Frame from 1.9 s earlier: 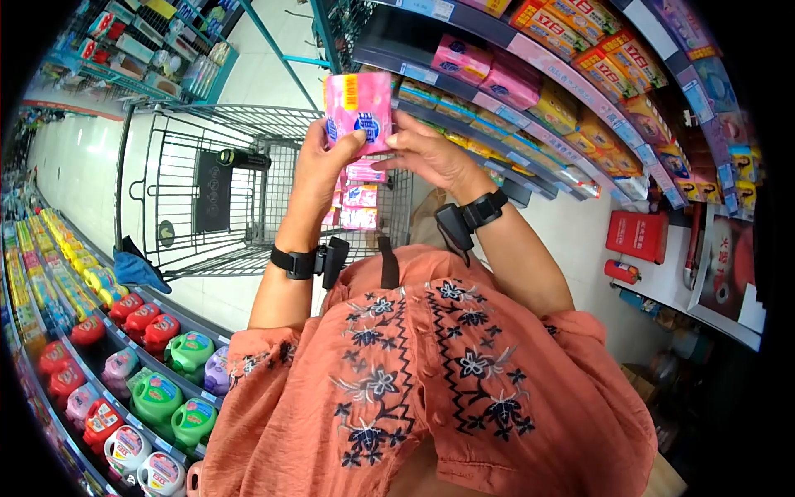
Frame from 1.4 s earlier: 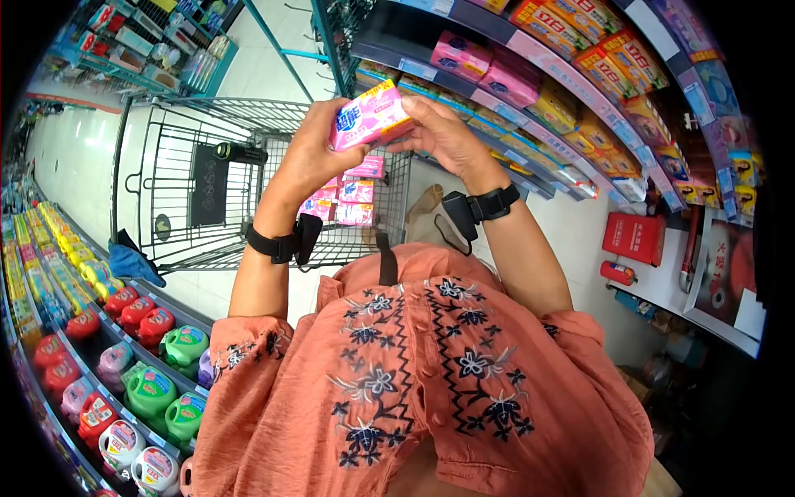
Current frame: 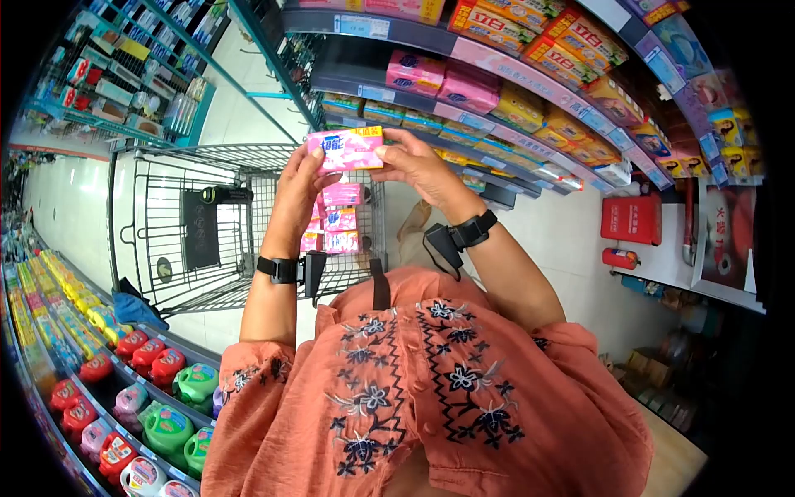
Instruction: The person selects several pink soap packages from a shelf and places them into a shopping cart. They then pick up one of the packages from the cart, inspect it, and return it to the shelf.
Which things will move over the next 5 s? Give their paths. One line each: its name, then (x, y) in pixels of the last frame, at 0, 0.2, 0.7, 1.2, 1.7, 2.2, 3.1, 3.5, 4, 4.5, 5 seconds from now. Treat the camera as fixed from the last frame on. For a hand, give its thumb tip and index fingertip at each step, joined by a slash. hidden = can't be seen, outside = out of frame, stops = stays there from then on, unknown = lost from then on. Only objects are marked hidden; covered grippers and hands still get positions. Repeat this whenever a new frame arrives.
pink soap package: (347, 149) (349, 118) (357, 59) (362, 62) stops
pink soap package: (342, 194) (342, 194) (342, 194) (342, 194) (342, 194) (342, 194) (346, 190) (339, 186) (348, 176) (393, 154) (377, 142)
left hand: (316, 149)/(327, 144) (318, 115)/(335, 118) (329, 50)/(338, 56) (343, 46)/(342, 56) (334, 49)/(328, 52) (289, 196)/(284, 197) (333, 194)/(334, 177) (339, 198)/(324, 190) (325, 173)/(345, 172) (358, 130)/(391, 143) (342, 118)/(365, 129)
right hand: (382, 146)/(377, 135) (394, 125)/(386, 121) (427, 131)/(417, 131) (432, 128)/(422, 129) (415, 132)/(405, 133) (399, 156)/(392, 163) (416, 189)/(411, 195) (420, 173)/(414, 178) (400, 139)/(384, 141) (432, 116)/(403, 122) (425, 115)/(399, 129)

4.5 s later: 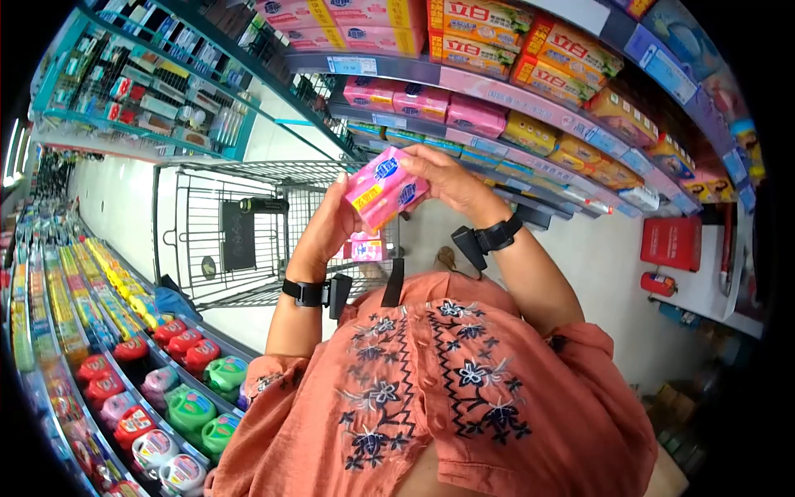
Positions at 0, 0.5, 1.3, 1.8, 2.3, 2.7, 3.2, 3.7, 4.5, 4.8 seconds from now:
pink soap package: (385, 188) (367, 179) (371, 164) (368, 160) (362, 168) (347, 169) (341, 161) (352, 159) (375, 166) (370, 167)
left hand: (342, 172)/(380, 179) (328, 161)/(358, 166) (340, 158)/(362, 161) (338, 146)/(359, 157) (330, 138)/(362, 149) (326, 142)/(369, 157) (350, 155)/(380, 194) (350, 157)/(379, 197) (328, 151)/(362, 193) (342, 162)/(346, 142)
right hand: (407, 155)/(391, 159) (402, 154)/(389, 165) (415, 142)/(395, 167) (414, 137)/(392, 160) (408, 146)/(387, 172) (389, 156)/(375, 146) (366, 170)/(361, 146) (369, 170)/(362, 145) (389, 168)/(379, 172) (377, 168)/(377, 164)

